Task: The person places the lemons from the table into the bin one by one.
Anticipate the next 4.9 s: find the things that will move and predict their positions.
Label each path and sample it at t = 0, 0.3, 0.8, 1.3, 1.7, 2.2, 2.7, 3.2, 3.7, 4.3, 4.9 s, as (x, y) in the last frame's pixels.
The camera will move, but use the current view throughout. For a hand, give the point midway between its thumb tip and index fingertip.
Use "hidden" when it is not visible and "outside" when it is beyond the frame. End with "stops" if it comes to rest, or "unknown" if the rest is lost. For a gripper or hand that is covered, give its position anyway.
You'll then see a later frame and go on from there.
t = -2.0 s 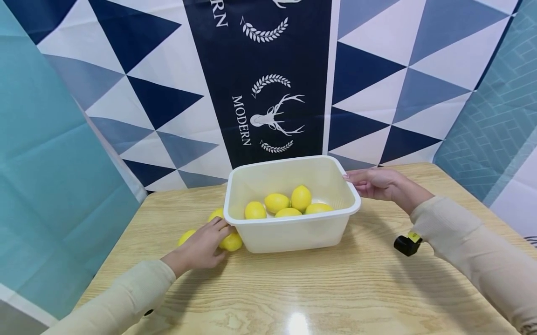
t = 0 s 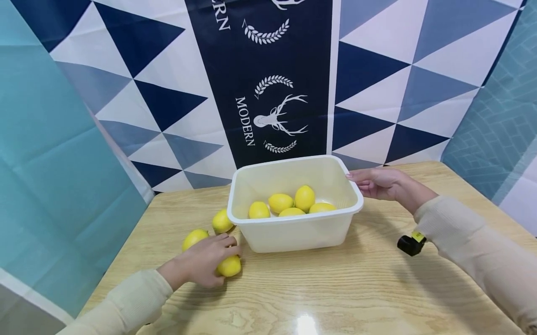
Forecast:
yellow lemon: (228, 264) (232, 270) (235, 271) (232, 266) (234, 266) (226, 252) (225, 230) (228, 206) (234, 193) (258, 179) (285, 175)
left hand: (241, 267) (243, 275) (246, 275) (245, 268) (245, 267) (239, 257) (239, 234) (243, 212) (248, 198) (271, 184) (297, 179)

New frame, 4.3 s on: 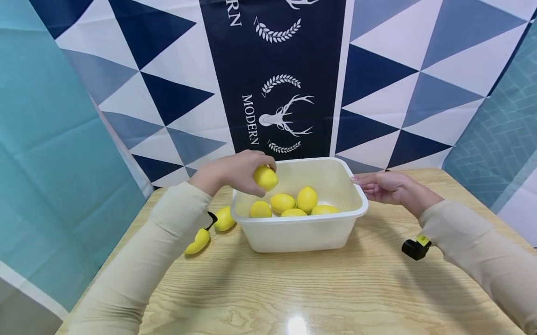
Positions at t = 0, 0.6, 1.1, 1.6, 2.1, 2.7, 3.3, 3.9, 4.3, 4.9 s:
yellow lemon: (265, 178) (293, 174) (312, 176) (313, 208) hidden hidden hidden hidden hidden hidden
left hand: (278, 183) (304, 179) (323, 182) (329, 172) (289, 167) (246, 181) (225, 203) (215, 234) (212, 237) (209, 233)

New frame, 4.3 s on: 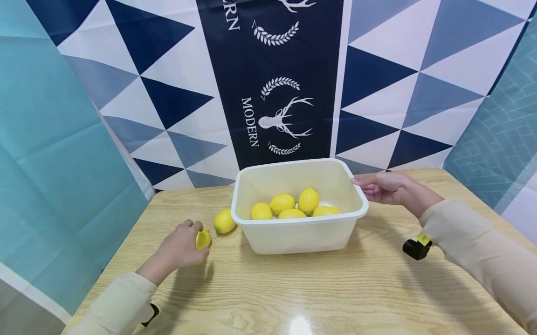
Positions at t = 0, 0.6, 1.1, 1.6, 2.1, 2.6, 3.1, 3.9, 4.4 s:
yellow lemon: (199, 241) (198, 237) (197, 236) (198, 242) (200, 246) (198, 242) (197, 239) (198, 236) (203, 231)

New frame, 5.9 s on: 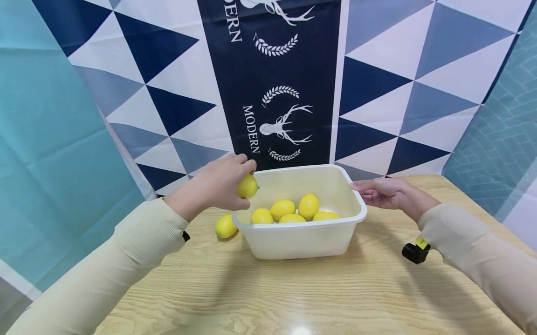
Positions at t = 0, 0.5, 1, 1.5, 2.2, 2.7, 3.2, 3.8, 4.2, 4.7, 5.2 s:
yellow lemon: (246, 186) (269, 176) (285, 172) (310, 180) (327, 200) stops
left hand: (259, 190) (282, 179) (297, 175) (322, 182) (291, 163) (246, 180) (239, 208) (239, 218) (242, 222) (243, 231) (237, 233)

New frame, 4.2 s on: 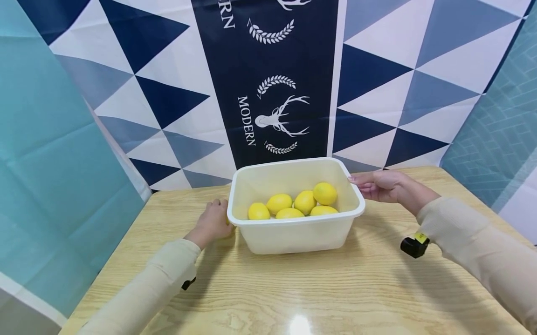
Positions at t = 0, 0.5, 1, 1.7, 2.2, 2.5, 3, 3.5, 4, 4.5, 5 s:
yellow lemon: (226, 222) (226, 227) (220, 227) (209, 230) (205, 220) (209, 220) (208, 221) (210, 215) (223, 197) (237, 189) (249, 186)
left hand: (238, 218) (240, 227) (233, 230) (225, 230) (219, 223) (220, 223) (220, 224) (223, 218) (237, 200) (252, 192) (266, 189)

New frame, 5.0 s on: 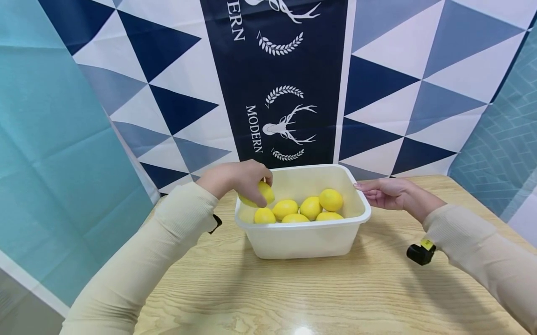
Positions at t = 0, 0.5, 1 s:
yellow lemon: (258, 195) (264, 197) (265, 217)
left hand: (274, 197) (282, 202) (284, 210)

